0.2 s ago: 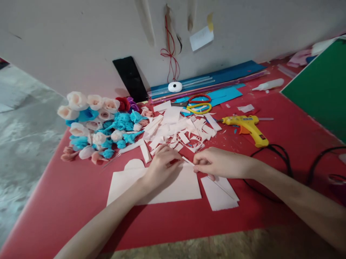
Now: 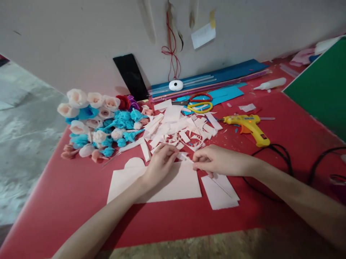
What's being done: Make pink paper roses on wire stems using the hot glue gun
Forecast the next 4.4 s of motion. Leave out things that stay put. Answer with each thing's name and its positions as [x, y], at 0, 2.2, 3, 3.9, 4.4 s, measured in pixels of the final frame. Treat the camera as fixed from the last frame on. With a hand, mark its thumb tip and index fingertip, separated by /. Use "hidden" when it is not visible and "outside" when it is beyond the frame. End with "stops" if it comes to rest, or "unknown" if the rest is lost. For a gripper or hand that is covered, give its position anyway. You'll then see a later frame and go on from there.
wire stem with rolled pink paper bud: [192, 163] [185, 143] [188, 136] [193, 132] [197, 131]
pink paper petal: hidden [142, 227] [164, 146] [182, 137] [184, 137]
left hand: [175, 151]/[177, 153] [149, 214]/[150, 217] [154, 139]/[166, 142] [185, 140]/[185, 126] [169, 129]/[180, 118]
right hand: [193, 166]/[198, 171] [183, 150]/[184, 160] [188, 142]/[188, 155] [193, 139]/[182, 146] [196, 138]/[185, 148]

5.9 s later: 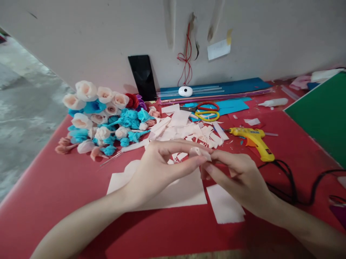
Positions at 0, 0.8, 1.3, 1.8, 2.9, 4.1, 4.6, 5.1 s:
wire stem with rolled pink paper bud: [204, 155] [202, 158] [205, 157] [200, 159] [209, 157] [203, 157] [208, 161] [208, 163]
pink paper petal: [200, 153] [205, 151] [209, 150] [207, 155] [216, 150] [213, 155] [216, 155] [216, 157]
left hand: [203, 158]/[212, 158] [201, 160]/[211, 151] [202, 157]/[208, 157] [202, 158]/[204, 161] [205, 160]/[213, 160] [202, 157]/[209, 163] [201, 161]/[213, 166] [207, 165]/[214, 170]
right hand: [205, 165]/[202, 171] [205, 164]/[207, 175] [205, 165]/[205, 174] [203, 168]/[203, 178] [212, 164]/[211, 178] [205, 165]/[217, 180] [212, 167]/[226, 188] [213, 171]/[227, 190]

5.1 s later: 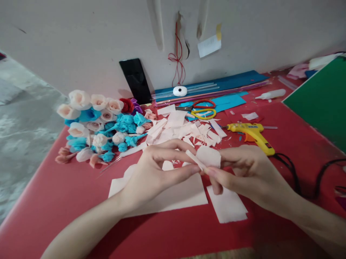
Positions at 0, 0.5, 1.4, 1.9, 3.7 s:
wire stem with rolled pink paper bud: [201, 164] [200, 164] [202, 172] [200, 183] [186, 180]
pink paper petal: [209, 158] [209, 157] [209, 164] [204, 175] [189, 174]
left hand: [199, 166]/[206, 171] [199, 167]/[206, 170] [197, 170]/[202, 171] [200, 179]/[196, 191] [185, 177]/[186, 184]
right hand: [206, 171]/[221, 191] [206, 171]/[221, 190] [209, 178]/[228, 193] [207, 186]/[233, 191] [255, 133]/[255, 130]

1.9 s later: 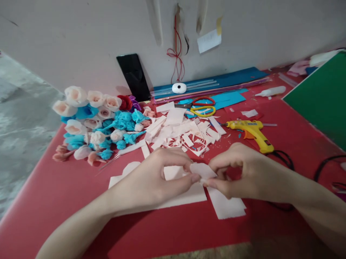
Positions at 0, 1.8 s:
wire stem with rolled pink paper bud: [199, 179] [185, 177]
pink paper petal: [203, 171] [188, 171]
left hand: [198, 176]/[195, 188] [184, 174]/[185, 181]
right hand: [206, 183]/[231, 187] [255, 130]/[255, 127]

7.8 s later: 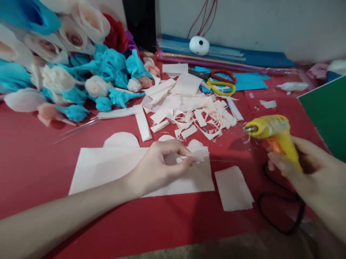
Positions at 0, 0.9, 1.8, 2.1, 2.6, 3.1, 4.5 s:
pink paper petal: [198, 154] [198, 153] [199, 153] [200, 153] [201, 153] [200, 153] [199, 164]
left hand: [192, 158]/[193, 164] [192, 154]/[190, 163] [193, 156]/[190, 164] [194, 156]/[191, 163] [193, 156]/[192, 163] [192, 157]/[194, 162] [192, 167]/[194, 169]

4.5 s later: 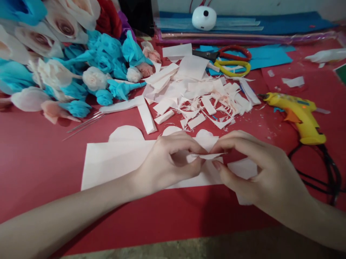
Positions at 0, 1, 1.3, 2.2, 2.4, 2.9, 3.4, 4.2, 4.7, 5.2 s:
left hand: [201, 159]/[204, 161] [202, 161]/[207, 160] [204, 157]/[211, 154] [207, 156]/[209, 158] [207, 155]/[209, 162] [207, 153]/[205, 166] [204, 148]/[204, 158] [203, 148]/[203, 160] [203, 148]/[200, 162] [206, 146]/[199, 163]
right hand: [221, 157]/[216, 156] [222, 161]/[214, 155] [221, 160]/[216, 152] [218, 158]/[218, 156] [217, 158]/[217, 155] [217, 160]/[215, 156] [210, 164]/[210, 155] [222, 160]/[215, 153] [282, 117]/[277, 117] [251, 104]/[250, 111]

